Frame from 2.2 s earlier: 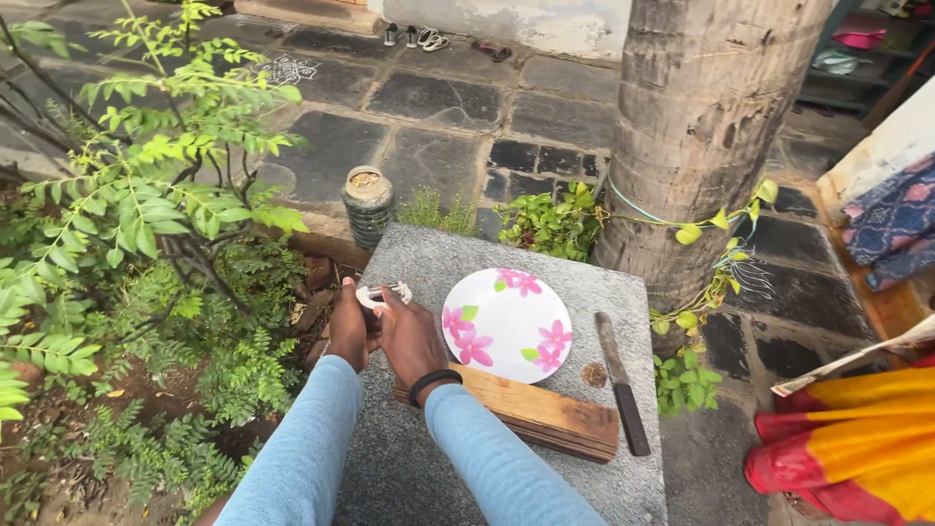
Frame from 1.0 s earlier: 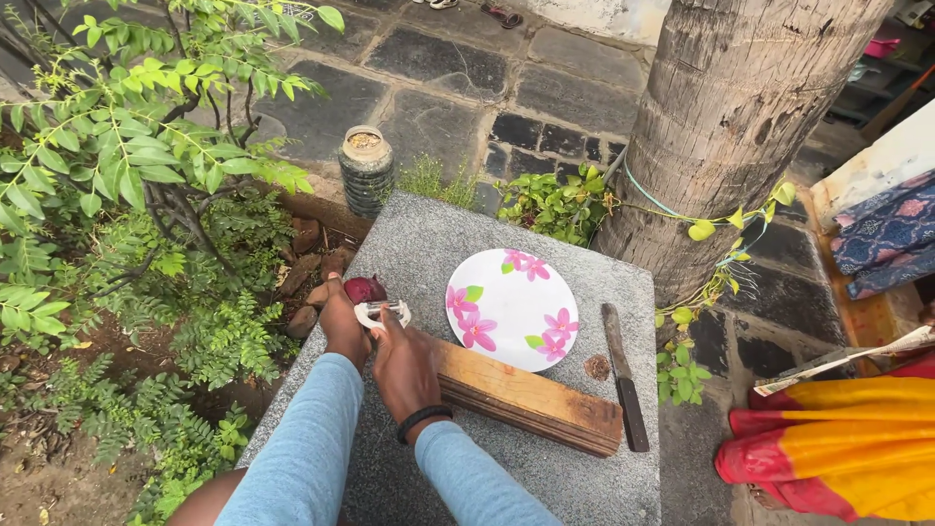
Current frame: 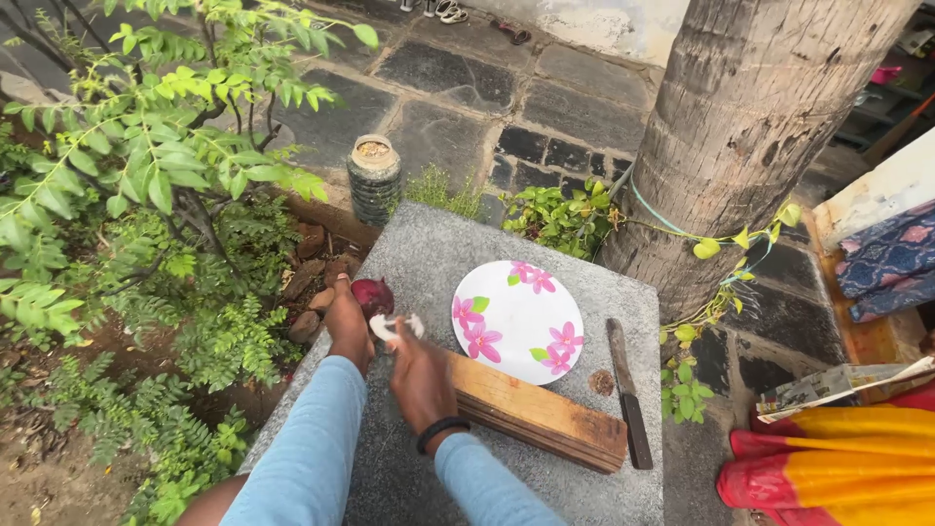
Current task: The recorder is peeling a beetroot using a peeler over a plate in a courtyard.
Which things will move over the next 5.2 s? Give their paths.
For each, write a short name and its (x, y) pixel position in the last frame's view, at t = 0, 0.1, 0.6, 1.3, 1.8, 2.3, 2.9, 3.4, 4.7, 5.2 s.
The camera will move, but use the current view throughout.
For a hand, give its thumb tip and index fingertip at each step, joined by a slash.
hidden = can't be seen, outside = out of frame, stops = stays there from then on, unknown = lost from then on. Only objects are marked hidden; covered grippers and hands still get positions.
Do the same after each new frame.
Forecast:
dark red beetroot: (371, 298) (376, 296) (379, 296) (382, 295) (379, 292) (393, 287) (421, 300) (428, 285) (432, 280) (423, 275)
white peeler: (396, 327) (405, 306) (402, 297) (496, 294) (429, 295) (440, 284) (433, 275) (437, 282) (469, 259) (494, 278)
white plate with pink flowers: (517, 323) (517, 323) (517, 323) (523, 322) (469, 299) (447, 293) stops
left hand: (337, 274)/(358, 283) (348, 274)/(369, 286) (368, 280)/(390, 290) (347, 272)/(378, 284) (343, 272)/(378, 282) (352, 263)/(384, 273) (409, 266)/(429, 278) (414, 261)/(420, 271) (424, 257)/(421, 262) (407, 253)/(407, 262)
right hand: (400, 339)/(399, 315) (406, 325)/(407, 299) (400, 312)/(404, 288) (487, 314)/(508, 277) (435, 319)/(455, 274) (436, 304)/(444, 271) (431, 290)/(437, 268) (431, 297)/(439, 278) (444, 286)/(482, 248) (469, 301)/(501, 266)

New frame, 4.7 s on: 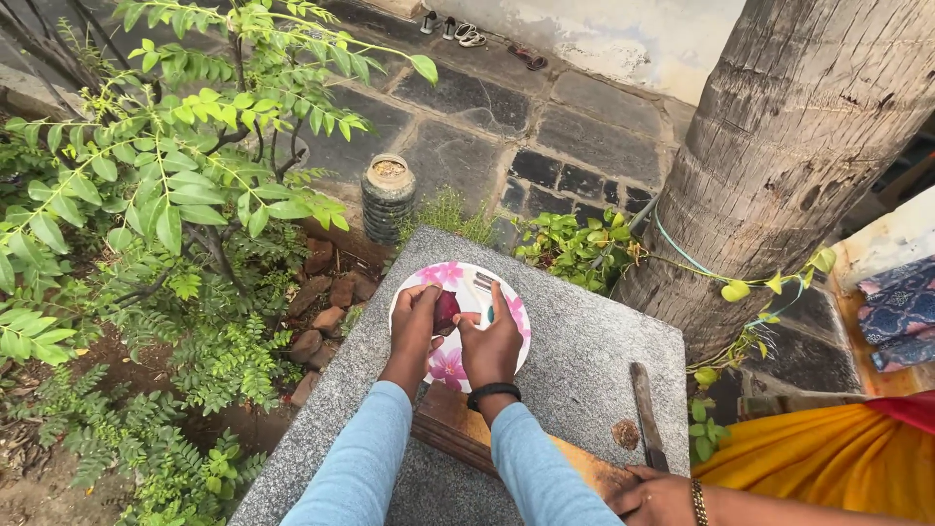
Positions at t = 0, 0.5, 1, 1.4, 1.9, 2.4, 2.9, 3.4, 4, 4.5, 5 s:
dark red beetroot: (443, 311) (433, 305) (444, 315) (445, 316) (441, 315) (432, 321) (425, 322) (433, 318) (435, 327) stops
white peeler: (484, 292) (508, 314) (505, 314) (478, 314) (471, 309) (443, 331) (447, 305) (440, 333) (451, 327) (444, 329) (450, 334)
left hand: (436, 288)/(432, 291) (420, 282)/(418, 290) (429, 286)/(432, 296) (424, 289)/(450, 303) (424, 284)/(457, 303) (418, 294)/(430, 302) (406, 297)/(418, 305) (413, 295)/(417, 299) (417, 301)/(422, 306) stops
right hand: (456, 320)/(497, 282) (481, 337)/(515, 302) (479, 342)/(523, 308) (470, 333)/(490, 305) (469, 323)/(481, 302) (447, 350)/(460, 326) (445, 319)/(459, 298) (441, 350)/(454, 325) (450, 342)/(460, 324) (447, 350)/(456, 330) (461, 349)/(463, 330)

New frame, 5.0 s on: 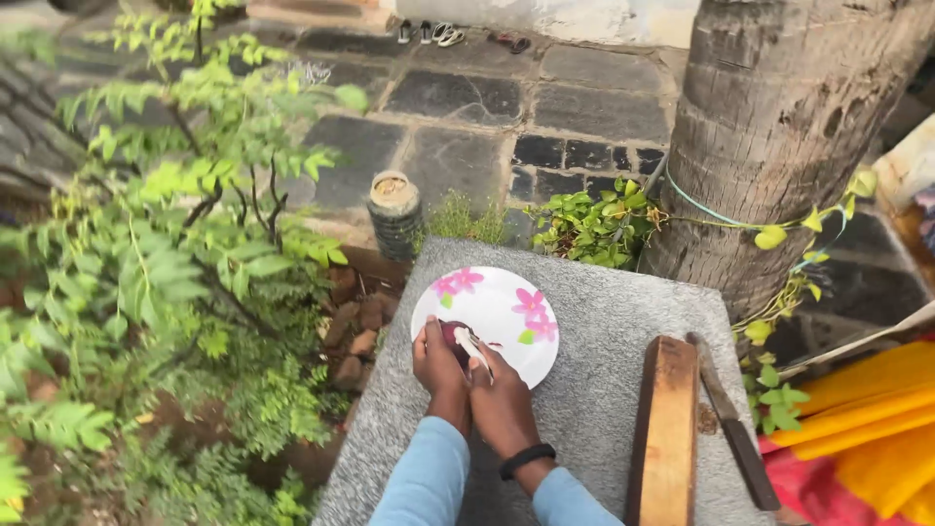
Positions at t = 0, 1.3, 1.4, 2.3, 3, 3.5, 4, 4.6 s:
white peeler: (469, 345) (483, 332) (481, 331) (480, 327) (465, 344) (469, 324) (471, 340) (467, 347)
left hand: (436, 316)/(444, 320) (430, 315)/(441, 318) (430, 316)/(440, 318) (421, 310)/(433, 315) (414, 308)/(431, 312) (417, 313)/(429, 315) stops
right hand: (482, 358)/(481, 337) (484, 346)/(493, 326) (482, 346)/(492, 327) (481, 342)/(492, 321) (466, 361)/(474, 337) (470, 334)/(480, 314) (471, 351)/(481, 332) (471, 356)/(481, 337)

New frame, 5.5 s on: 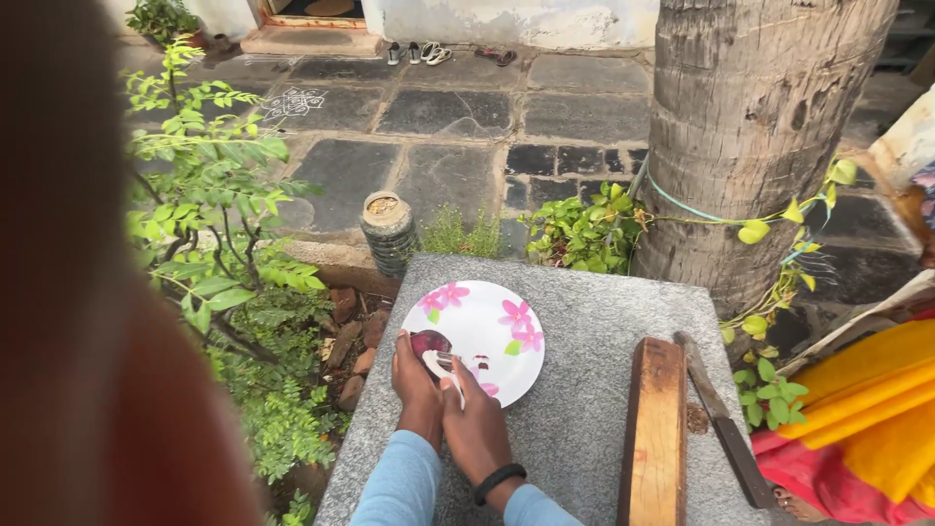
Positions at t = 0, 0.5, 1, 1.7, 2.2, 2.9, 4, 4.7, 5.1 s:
dark red beetroot: (428, 348) (442, 356) (430, 351) (438, 350) (444, 348) (443, 345) (442, 336) (447, 344) (447, 346)
white peeler: (443, 367) (469, 328) (448, 353) (461, 345) (470, 332) (468, 339) (466, 334) (471, 341) (471, 341)
left hand: (398, 333)/(414, 335) (408, 334)/(417, 336) (408, 335)/(423, 335) (411, 327)/(424, 328) (420, 327)/(430, 330) stops
right hand: (443, 381)/(452, 356) (464, 340)/(475, 322) (454, 370)/(464, 350) (463, 355)/(474, 338) (470, 335)/(480, 320) (469, 348)/(478, 334) stops

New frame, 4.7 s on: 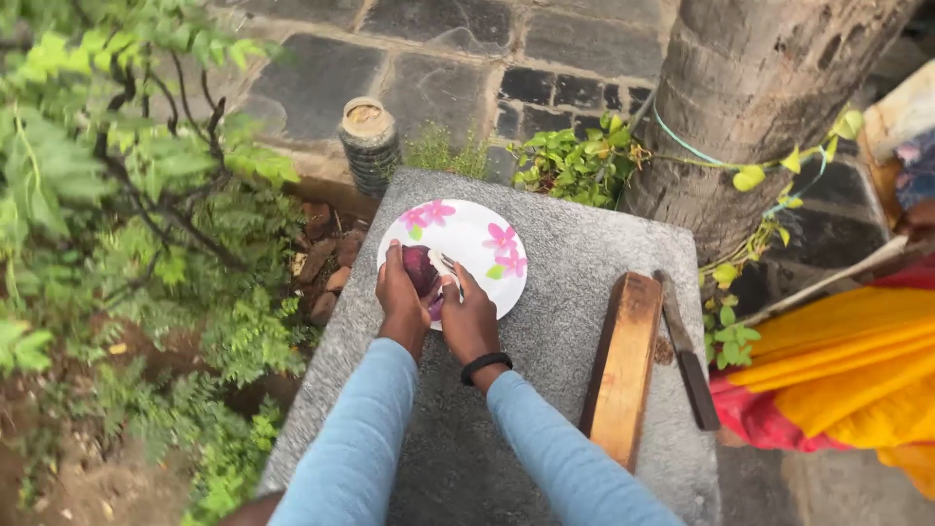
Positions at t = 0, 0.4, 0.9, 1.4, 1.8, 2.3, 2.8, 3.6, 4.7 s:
dark red beetroot: (418, 269) (418, 271) (420, 273) (419, 270) (411, 266) (422, 264) (421, 259) (430, 267) (439, 264)
white peeler: (444, 267) (444, 267) (446, 272) (446, 269) (432, 284) (463, 248) (427, 285) (436, 276) (478, 268)
left hand: (393, 243)/(405, 250) (391, 243)/(404, 249) (390, 243)/(401, 250) (391, 244)/(403, 251) (386, 242)/(399, 250) (394, 238)/(403, 248) (393, 236)/(403, 245) (395, 249)/(421, 251) (407, 233)/(443, 246)
right hand: (448, 279)/(458, 265) (448, 279)/(457, 263) (447, 282)/(455, 266) (448, 278)/(458, 264) (435, 300)/(444, 280) (461, 263)/(474, 242) (431, 301)/(441, 275) (434, 294)/(447, 267) (473, 291)/(487, 264)

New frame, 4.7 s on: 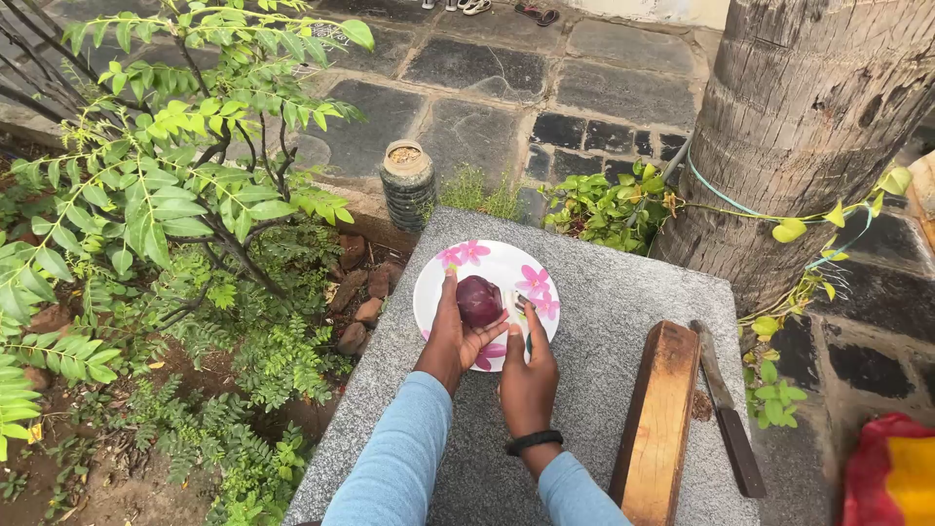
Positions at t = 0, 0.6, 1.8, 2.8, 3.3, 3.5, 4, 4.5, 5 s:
dark red beetroot: (478, 301) (478, 305) (451, 311) (450, 301) (446, 298) (456, 303) (464, 301) (481, 289) (508, 283)
white peeler: (519, 308) (489, 295) (471, 310) (463, 314) (489, 340) (499, 327) (498, 297) (516, 290) (556, 267)
left hand: (450, 270)/(482, 284) (459, 283)/(486, 288) (422, 288)/(445, 302) (416, 280)/(438, 288) (409, 269)/(430, 285) (419, 266)/(436, 283) (437, 274)/(460, 278) (467, 262)/(476, 266) (493, 262)/(495, 248)
right hand: (514, 331)/(527, 305) (492, 315)/(501, 289) (474, 323)/(479, 304) (468, 332)/(475, 309) (497, 363)/(493, 337) (508, 351)/(506, 319) (498, 317)/(506, 289) (518, 309)/(527, 282) (541, 280)/(561, 255)

